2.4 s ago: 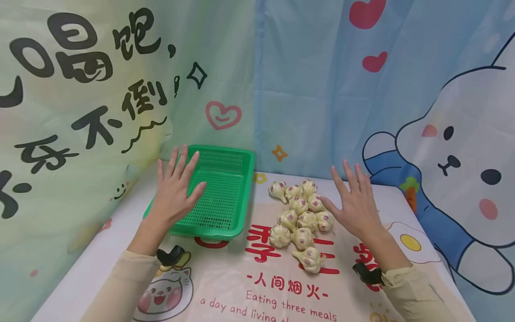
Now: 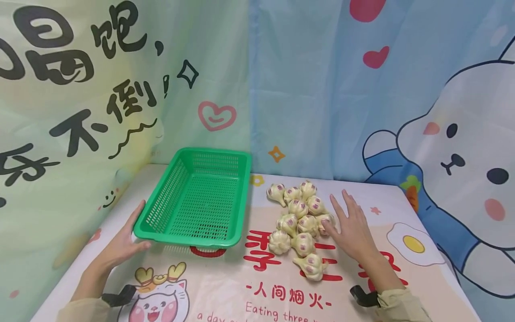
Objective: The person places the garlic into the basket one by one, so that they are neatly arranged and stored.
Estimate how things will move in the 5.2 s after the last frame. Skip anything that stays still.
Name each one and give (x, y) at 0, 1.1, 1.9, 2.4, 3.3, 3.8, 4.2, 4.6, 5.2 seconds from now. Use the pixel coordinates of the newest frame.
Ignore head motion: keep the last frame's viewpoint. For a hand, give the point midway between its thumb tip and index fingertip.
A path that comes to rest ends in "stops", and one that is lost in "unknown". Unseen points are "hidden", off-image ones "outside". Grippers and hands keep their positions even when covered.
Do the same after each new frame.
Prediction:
green plastic basket: (200, 198) (209, 194) (218, 192) stops
left hand: (160, 219) (172, 214) (182, 208) (186, 206) stops
right hand: (331, 208) (328, 213) (327, 220) (328, 220) (311, 257) (307, 267) (314, 270) (306, 266) (304, 266)

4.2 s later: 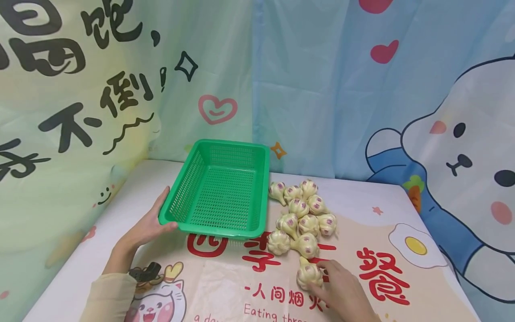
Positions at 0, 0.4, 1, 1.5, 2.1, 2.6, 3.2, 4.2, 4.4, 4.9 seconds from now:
garlic bulb: (309, 276) (307, 274) (307, 273) (306, 273) (307, 272) (307, 265) (304, 239) (267, 195) (249, 192) (226, 187)
right hand: (315, 272) (306, 268) (304, 268) (303, 271) (303, 270) (304, 263) (301, 236) (266, 194) (250, 192) (227, 187)

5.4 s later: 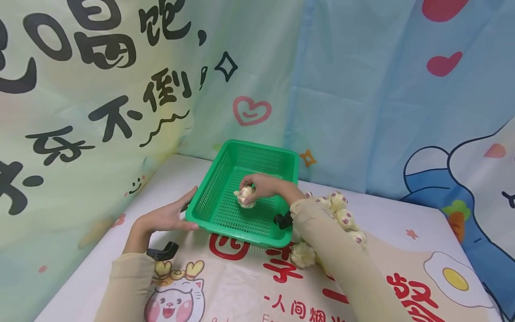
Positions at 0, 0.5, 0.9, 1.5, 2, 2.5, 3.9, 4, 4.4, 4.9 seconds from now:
right hand: (249, 196) (245, 200) (245, 199) (259, 189) (290, 200) (321, 209) (357, 225) (358, 226) (356, 231) (355, 238)

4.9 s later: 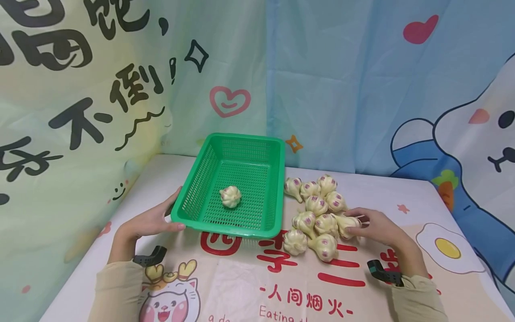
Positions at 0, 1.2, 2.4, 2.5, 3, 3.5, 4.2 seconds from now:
garlic bulb: (348, 225) (352, 226) (338, 209) (334, 208) (320, 206) (307, 200) (285, 189)
right hand: (347, 220) (350, 223) (337, 206) (334, 205) (322, 204) (307, 199) (287, 190)

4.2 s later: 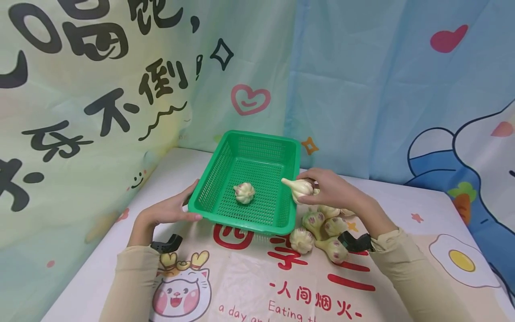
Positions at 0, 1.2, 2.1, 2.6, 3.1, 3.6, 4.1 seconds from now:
garlic bulb: (301, 189) (265, 178) stops
right hand: (302, 190) (268, 177) (262, 176) (261, 175) (262, 165) (282, 171) (307, 218)

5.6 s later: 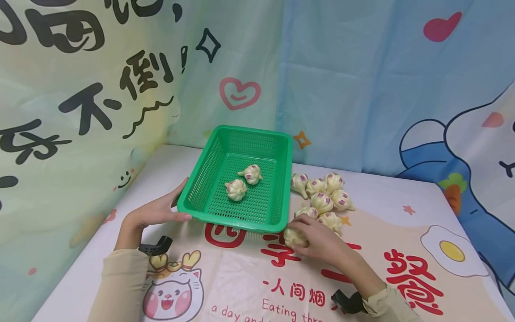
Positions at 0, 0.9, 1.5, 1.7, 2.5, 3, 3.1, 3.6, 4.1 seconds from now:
garlic bulb: (295, 236) (299, 240) (302, 243) stops
right hand: (294, 235) (298, 238) (301, 239) (302, 240) stops

